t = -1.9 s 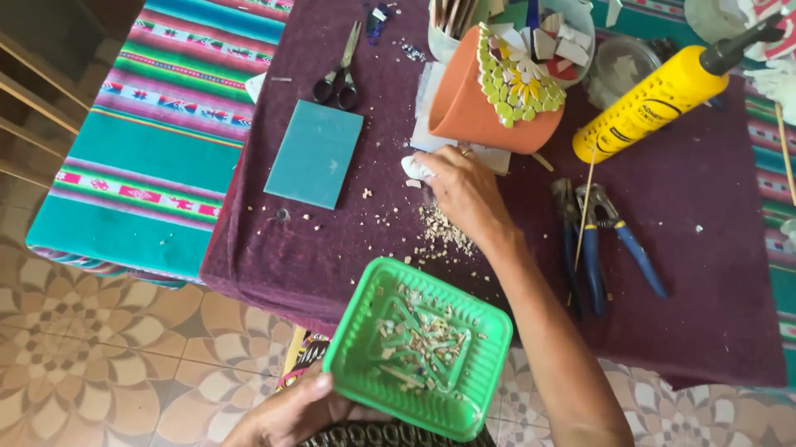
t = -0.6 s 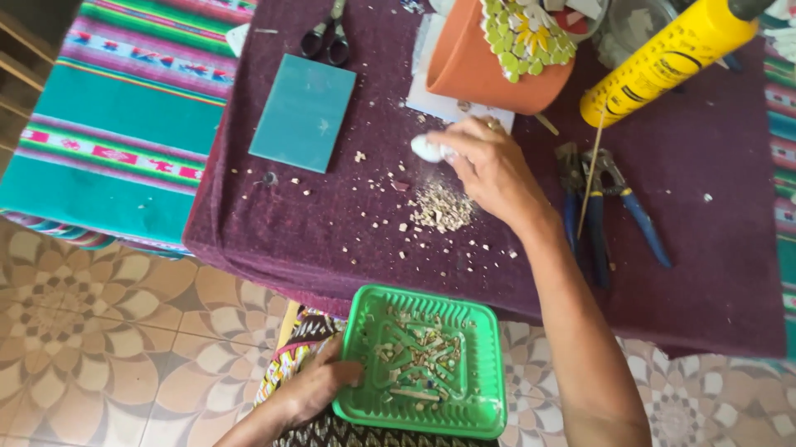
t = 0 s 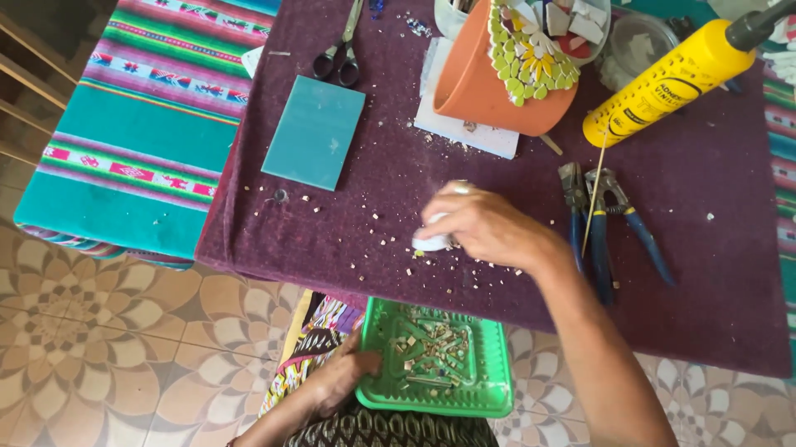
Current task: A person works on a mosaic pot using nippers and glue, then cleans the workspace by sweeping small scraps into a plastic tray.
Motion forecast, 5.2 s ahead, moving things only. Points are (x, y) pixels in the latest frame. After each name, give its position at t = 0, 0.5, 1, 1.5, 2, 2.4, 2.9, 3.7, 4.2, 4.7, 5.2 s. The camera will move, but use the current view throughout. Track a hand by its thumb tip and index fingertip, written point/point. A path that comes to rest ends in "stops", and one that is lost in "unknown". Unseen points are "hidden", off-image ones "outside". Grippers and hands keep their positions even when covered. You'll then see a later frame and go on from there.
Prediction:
green plastic tray: (435, 355) (431, 356) (431, 359) (421, 361) stops
crumpled white tissue: (432, 237) (463, 202) (488, 237) (462, 275) (448, 279) (464, 198) (434, 295) (424, 277) (379, 205) (406, 304) (388, 220)
pile of small tile scraps: (435, 252) (450, 237) (449, 262) (439, 262) (436, 264) (438, 270) (426, 277) (430, 299) (441, 294) (425, 332) (445, 303)
left hand: (377, 366)/(363, 321) (380, 365)/(362, 313) (378, 374)/(363, 319) (374, 373)/(381, 326) (373, 372)/(368, 320) (371, 374)/(382, 340) (370, 373)/(381, 340) (371, 372)/(382, 337) (370, 375)/(385, 328) (364, 374)/(381, 331) (364, 377)/(373, 325)
right hand: (448, 225)/(419, 241) (486, 208)/(461, 194) (506, 258)/(489, 224) (473, 302)/(470, 262) (462, 305)/(457, 265) (481, 215)/(465, 185) (462, 300)/(435, 286) (448, 272)/(420, 272) (405, 208)/(379, 195) (415, 299)/(400, 308) (406, 220)/(386, 215)

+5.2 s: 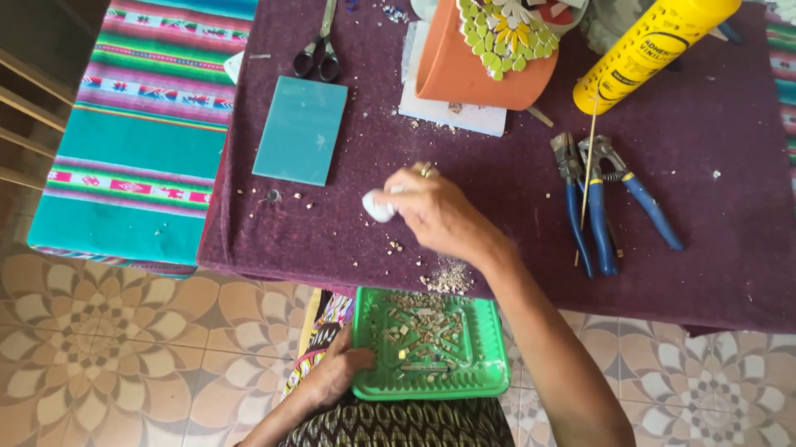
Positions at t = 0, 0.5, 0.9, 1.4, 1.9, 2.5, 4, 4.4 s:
green plastic tray: (430, 343) (428, 344) (427, 345) (427, 343) (425, 346) (396, 353) (435, 209) (433, 189)
crumpled white tissue: (379, 205) (427, 278) (417, 262) (468, 240) (514, 186) (333, 215) (441, 240) (436, 219)
pile of small tile scraps: (445, 283) (427, 315) (425, 315) (428, 317) (429, 322) (397, 332) (432, 184) (429, 168)
left hand: (372, 363)/(379, 312) (372, 364)/(385, 323) (370, 367)/(372, 312) (371, 363)/(373, 312) (367, 364)/(378, 327) (337, 376)/(357, 320) (374, 245)/(387, 202) (368, 195)/(383, 180)
right hand: (397, 204)/(376, 201) (443, 269)/(431, 278) (431, 260)/(410, 259) (485, 257)/(472, 227) (525, 207)/(517, 172) (352, 211)/(339, 221) (433, 319)/(438, 240) (438, 244)/(415, 232)

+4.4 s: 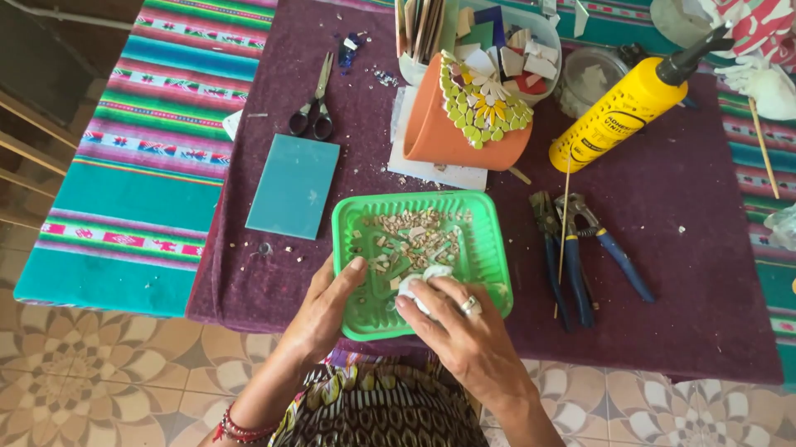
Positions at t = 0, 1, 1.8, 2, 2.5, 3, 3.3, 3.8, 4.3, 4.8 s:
green plastic tray: (420, 261) (352, 195) (331, 86) (330, 86) (336, 103) stops
crumpled white tissue: (423, 287) (363, 221) hidden hidden hidden hidden (356, 96) stops
terracotta pot with flower mosaic: (468, 112) (468, 112) (468, 112) (468, 112) (468, 112) (468, 112) (468, 112) (477, 106) (489, 115) (481, 108)
pile of small tile scraps: (417, 236) (355, 181) (332, 83) (333, 80) (344, 92) stops
left hand: (359, 261)/(373, 242) (325, 263)/(334, 230) (309, 118)/(318, 120) (320, 114)/(328, 106) (329, 150)/(342, 135) (310, 162)/(330, 104) (364, 168)/(368, 87) (439, 131)/(435, 135) (451, 84)/(484, 69) (443, 62)/(476, 41)
right hand: (425, 309)/(403, 298) (342, 248)/(337, 247) (329, 130)/(316, 114) (336, 138)/(317, 104) (348, 154)/(334, 147) (353, 170)/(328, 118) (376, 142)/(358, 110) (507, 187)/(551, 151) (425, 223)/(486, 174) (411, 217)/(471, 161)

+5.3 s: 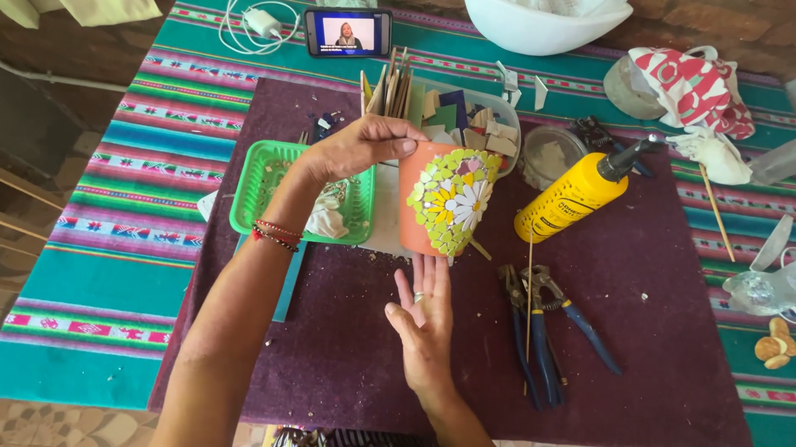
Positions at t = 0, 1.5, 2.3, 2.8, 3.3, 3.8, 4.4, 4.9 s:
terracotta pot with flower mosaic: (448, 199) (415, 192) stops
left hand: (414, 145)/(432, 149) (383, 253)/(339, 191) (389, 242)/(338, 192) (382, 253)/(338, 195) (357, 256)/(339, 199) (363, 240)/(353, 224) (395, 323)/(384, 305) (407, 352)/(388, 335)
right hand: (392, 303)/(441, 251) (414, 283)/(469, 230) (432, 272)/(477, 224) (435, 274)/(473, 230) (437, 277)/(471, 231) (443, 267)/(460, 245) (414, 293)/(423, 292) (413, 296)/(416, 287)

